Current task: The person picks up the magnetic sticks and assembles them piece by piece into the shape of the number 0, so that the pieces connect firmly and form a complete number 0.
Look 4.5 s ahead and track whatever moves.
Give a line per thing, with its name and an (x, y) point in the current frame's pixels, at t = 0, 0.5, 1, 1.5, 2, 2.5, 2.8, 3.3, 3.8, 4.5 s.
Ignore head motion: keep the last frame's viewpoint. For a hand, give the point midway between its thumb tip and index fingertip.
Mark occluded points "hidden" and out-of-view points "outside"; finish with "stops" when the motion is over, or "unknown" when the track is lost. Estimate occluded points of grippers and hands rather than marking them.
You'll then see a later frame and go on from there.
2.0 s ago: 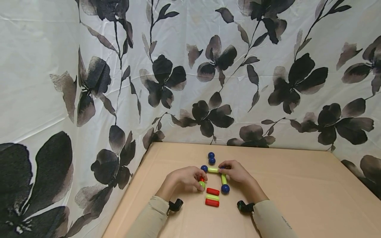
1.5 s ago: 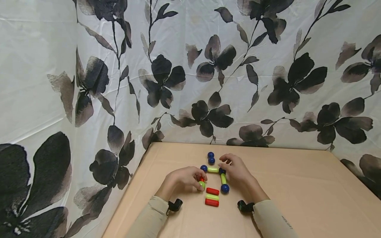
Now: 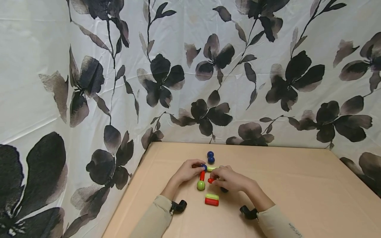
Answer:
red magnetic stick: (212, 180) (219, 187) (227, 195) (226, 195) (226, 198) stops
left hand: (204, 167) (204, 167) (204, 167) (204, 167) (204, 167) (204, 167) (203, 167) (200, 163) (211, 186) (212, 203)
right hand: (210, 184) (219, 184) (224, 204) (222, 201) (222, 166) (220, 169) stops

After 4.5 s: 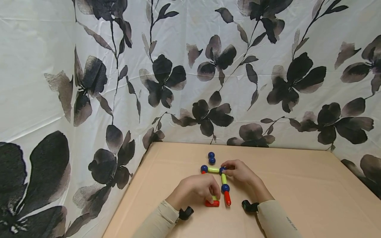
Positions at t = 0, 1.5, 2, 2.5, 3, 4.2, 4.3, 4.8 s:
lime green magnetic stick: (213, 198) (204, 185) (202, 185) (200, 190) stops
left hand: (214, 203) (213, 187) (204, 192) (202, 199) (207, 181) (204, 168) stops
right hand: (221, 170) (221, 170) (221, 171) (221, 171) (221, 171) (218, 160) (217, 159) (210, 160)

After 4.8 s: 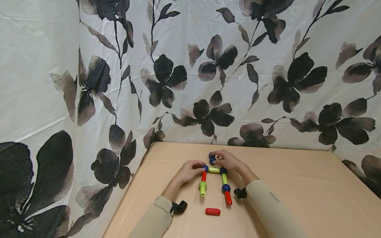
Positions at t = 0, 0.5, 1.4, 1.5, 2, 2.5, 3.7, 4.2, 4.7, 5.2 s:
blue magnetic ball: (213, 161) (214, 162) (224, 163) (224, 169) (229, 192) (230, 206) (230, 210) stops
left hand: (204, 168) (205, 168) (205, 167) (205, 167) (205, 167) (205, 167) (206, 167) (206, 167) (205, 156) (213, 153)
right hand: (211, 160) (212, 162) (221, 165) (221, 170) (227, 195) (227, 208) (220, 170) stops

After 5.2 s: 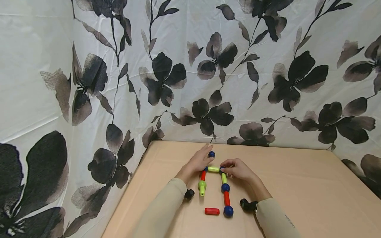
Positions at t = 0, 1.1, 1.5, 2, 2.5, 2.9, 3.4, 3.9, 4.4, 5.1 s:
blue magnetic ball: (211, 155) (211, 157) (206, 159) (205, 166) (204, 189) (204, 197) (202, 199) (201, 208) stops
left hand: (212, 153) (213, 158) (209, 160) (207, 168) (205, 192) (203, 201) (202, 203) (206, 202) (217, 218) (216, 207)

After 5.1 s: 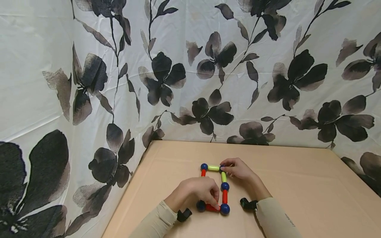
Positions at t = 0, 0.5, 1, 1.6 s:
left hand: (216, 206) (207, 179) stops
right hand: (220, 167) (222, 174) stops

